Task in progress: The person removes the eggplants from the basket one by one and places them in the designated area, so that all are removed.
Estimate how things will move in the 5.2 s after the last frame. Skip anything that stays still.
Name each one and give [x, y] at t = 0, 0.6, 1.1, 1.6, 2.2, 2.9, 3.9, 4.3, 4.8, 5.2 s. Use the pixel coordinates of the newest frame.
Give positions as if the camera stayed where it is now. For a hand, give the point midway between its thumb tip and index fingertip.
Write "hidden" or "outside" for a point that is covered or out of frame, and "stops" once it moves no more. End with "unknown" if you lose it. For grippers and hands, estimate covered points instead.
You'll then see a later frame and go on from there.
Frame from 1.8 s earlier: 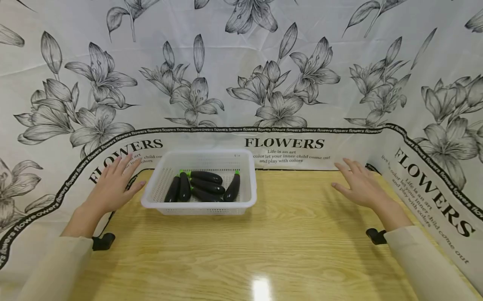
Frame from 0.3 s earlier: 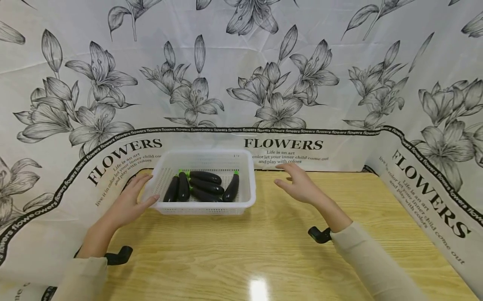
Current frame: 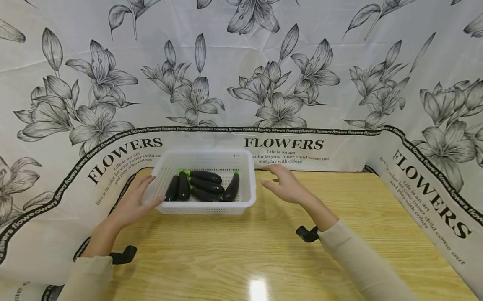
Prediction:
dark purple eggplant: [232, 189] [232, 189] [232, 189] [229, 190] [230, 189] [228, 175] [244, 168] [257, 170] [267, 176] [269, 184]
right hand: [269, 173] [246, 174] [233, 179] [233, 185] [235, 192] [237, 182] [252, 176] [265, 178] [275, 182] [277, 190]

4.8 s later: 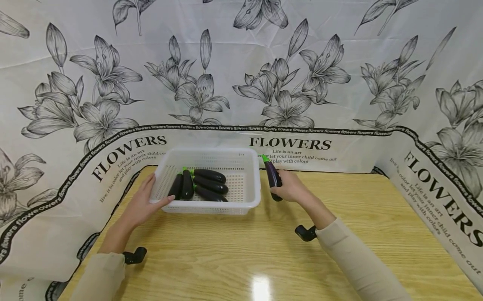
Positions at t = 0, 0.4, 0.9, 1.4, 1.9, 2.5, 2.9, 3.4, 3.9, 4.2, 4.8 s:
dark purple eggplant: [273, 178] [275, 186] [275, 193] [273, 193] [267, 196] stops
right hand: [280, 182] [282, 191] [283, 195] [281, 194] [285, 188] [284, 182] [272, 181] [253, 184] [246, 182] [238, 182] [220, 191]

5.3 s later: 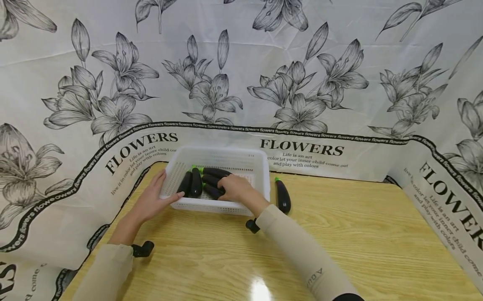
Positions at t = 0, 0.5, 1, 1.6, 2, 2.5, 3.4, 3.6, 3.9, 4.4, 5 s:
dark purple eggplant: [215, 192] [219, 191] [224, 192] [230, 183] [237, 181] [248, 182] [293, 184] [300, 185] [306, 191] [307, 195] [306, 196]
right hand: [226, 194] [233, 198] [237, 197] [241, 186] [245, 185] [256, 188] [296, 191] [302, 192] [306, 193] [309, 197] [309, 197]

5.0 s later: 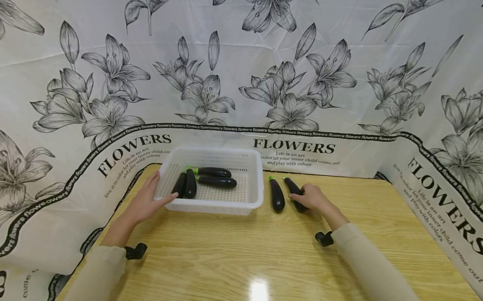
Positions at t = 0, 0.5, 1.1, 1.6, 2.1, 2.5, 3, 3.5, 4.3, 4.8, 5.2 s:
right hand: [303, 195] [306, 189] [300, 183] [284, 182] [262, 181] [246, 186] [229, 186] [224, 185] [236, 195] [235, 190] [238, 187]

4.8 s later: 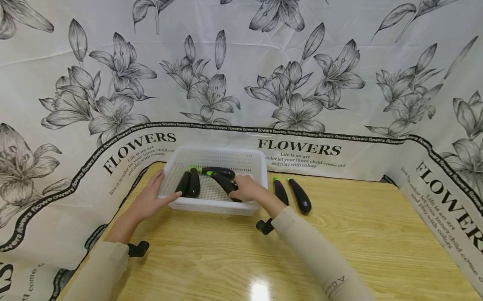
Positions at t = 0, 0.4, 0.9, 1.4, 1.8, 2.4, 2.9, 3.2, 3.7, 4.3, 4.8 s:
dark purple eggplant: [226, 184] [230, 182] [241, 180] [265, 176] [286, 177] [307, 178] [316, 183] [319, 189] [321, 195] stops
right hand: [239, 190] [242, 188] [253, 188] [277, 183] [297, 182] [318, 183] [326, 188] [330, 193] [333, 197] [337, 195] [333, 192]

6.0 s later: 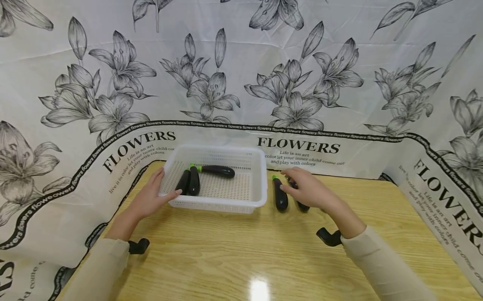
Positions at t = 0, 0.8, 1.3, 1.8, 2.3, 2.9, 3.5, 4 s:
dark purple eggplant: [195, 181] [195, 181] [195, 181] [195, 181] [195, 181] [192, 181] [193, 181] [211, 177]
right hand: [287, 179] [248, 186] [224, 185] [211, 183] [204, 178] [202, 186] [202, 187] [219, 184]

